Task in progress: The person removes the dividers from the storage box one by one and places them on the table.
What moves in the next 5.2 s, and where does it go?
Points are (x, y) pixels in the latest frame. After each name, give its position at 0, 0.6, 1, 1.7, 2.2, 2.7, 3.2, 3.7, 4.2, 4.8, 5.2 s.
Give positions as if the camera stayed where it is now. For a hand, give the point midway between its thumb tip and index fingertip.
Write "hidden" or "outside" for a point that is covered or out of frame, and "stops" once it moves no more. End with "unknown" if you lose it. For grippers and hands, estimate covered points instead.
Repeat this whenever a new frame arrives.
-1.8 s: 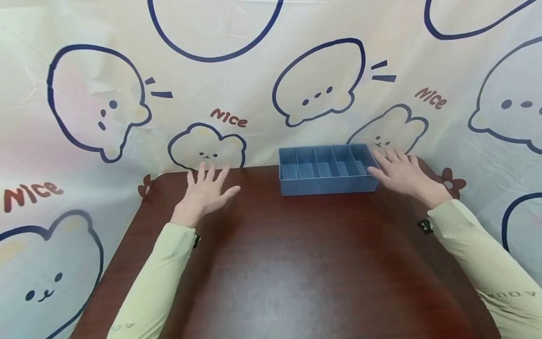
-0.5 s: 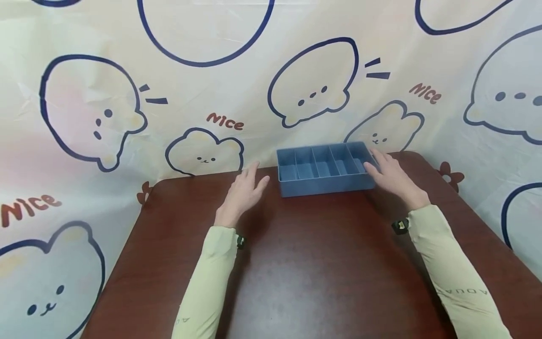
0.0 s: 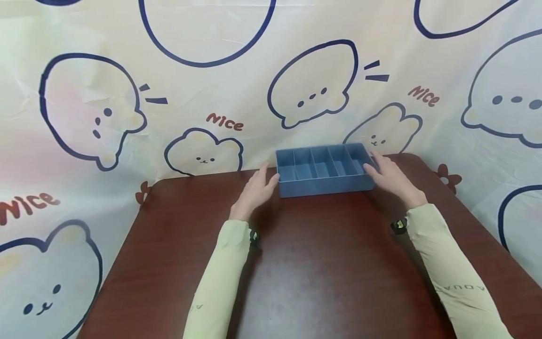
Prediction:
left hand: (269, 169) (278, 172) (278, 173) (277, 174) (272, 172) (271, 174) (270, 176) (270, 176) (269, 177) (265, 180) (263, 182)
right hand: (363, 158) (363, 159) (363, 160) (367, 162) (367, 163) (367, 165) (368, 166) (368, 167) (367, 168) (364, 170) (363, 172)

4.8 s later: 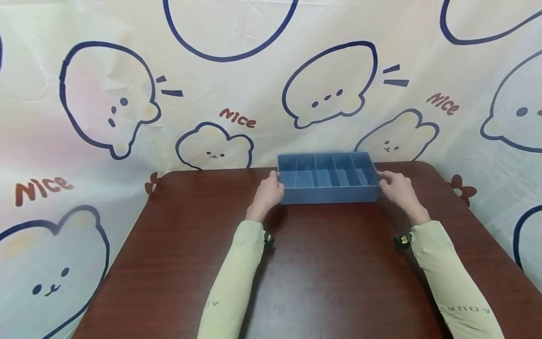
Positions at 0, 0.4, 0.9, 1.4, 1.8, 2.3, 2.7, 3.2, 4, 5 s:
blue storage box: (328, 179) (326, 180) (324, 182) (322, 184) (322, 185) (321, 186) (319, 188) (318, 188) (318, 189) (314, 193)
left hand: (274, 178) (272, 181) (271, 182) (268, 185) (267, 186) (265, 187) (263, 189) (262, 188) (260, 187) (258, 191)
right hand: (376, 176) (374, 177) (374, 179) (371, 180) (370, 181) (369, 182) (368, 184) (367, 184) (366, 186) (362, 188)

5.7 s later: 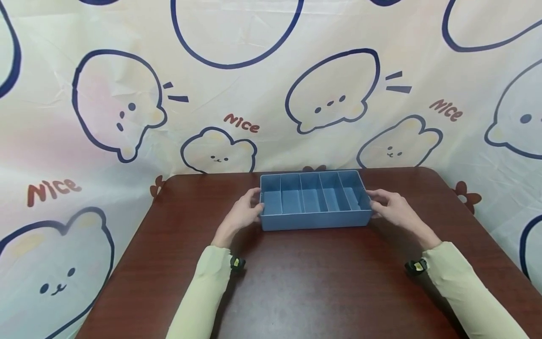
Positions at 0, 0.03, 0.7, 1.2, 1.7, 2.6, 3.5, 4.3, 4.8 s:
left hand: (257, 197) (257, 198) (252, 200) stops

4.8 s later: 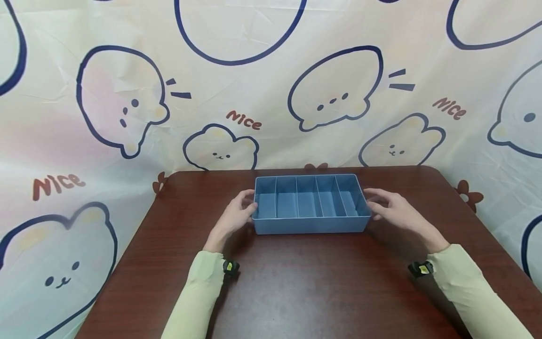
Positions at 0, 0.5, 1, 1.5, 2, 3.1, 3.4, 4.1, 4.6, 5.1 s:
right hand: (360, 198) (363, 184) (349, 181) (341, 185) (337, 191) (337, 194) (336, 194) (335, 197) stops

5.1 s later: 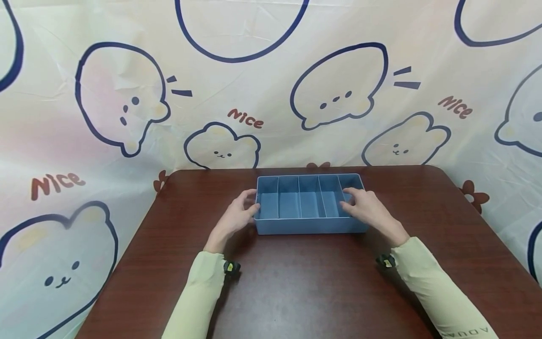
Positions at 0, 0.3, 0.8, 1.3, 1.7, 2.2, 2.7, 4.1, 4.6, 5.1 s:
right hand: (337, 199) (338, 198) (339, 197) (339, 195) (340, 192) (342, 194) (342, 194) (345, 189) stops

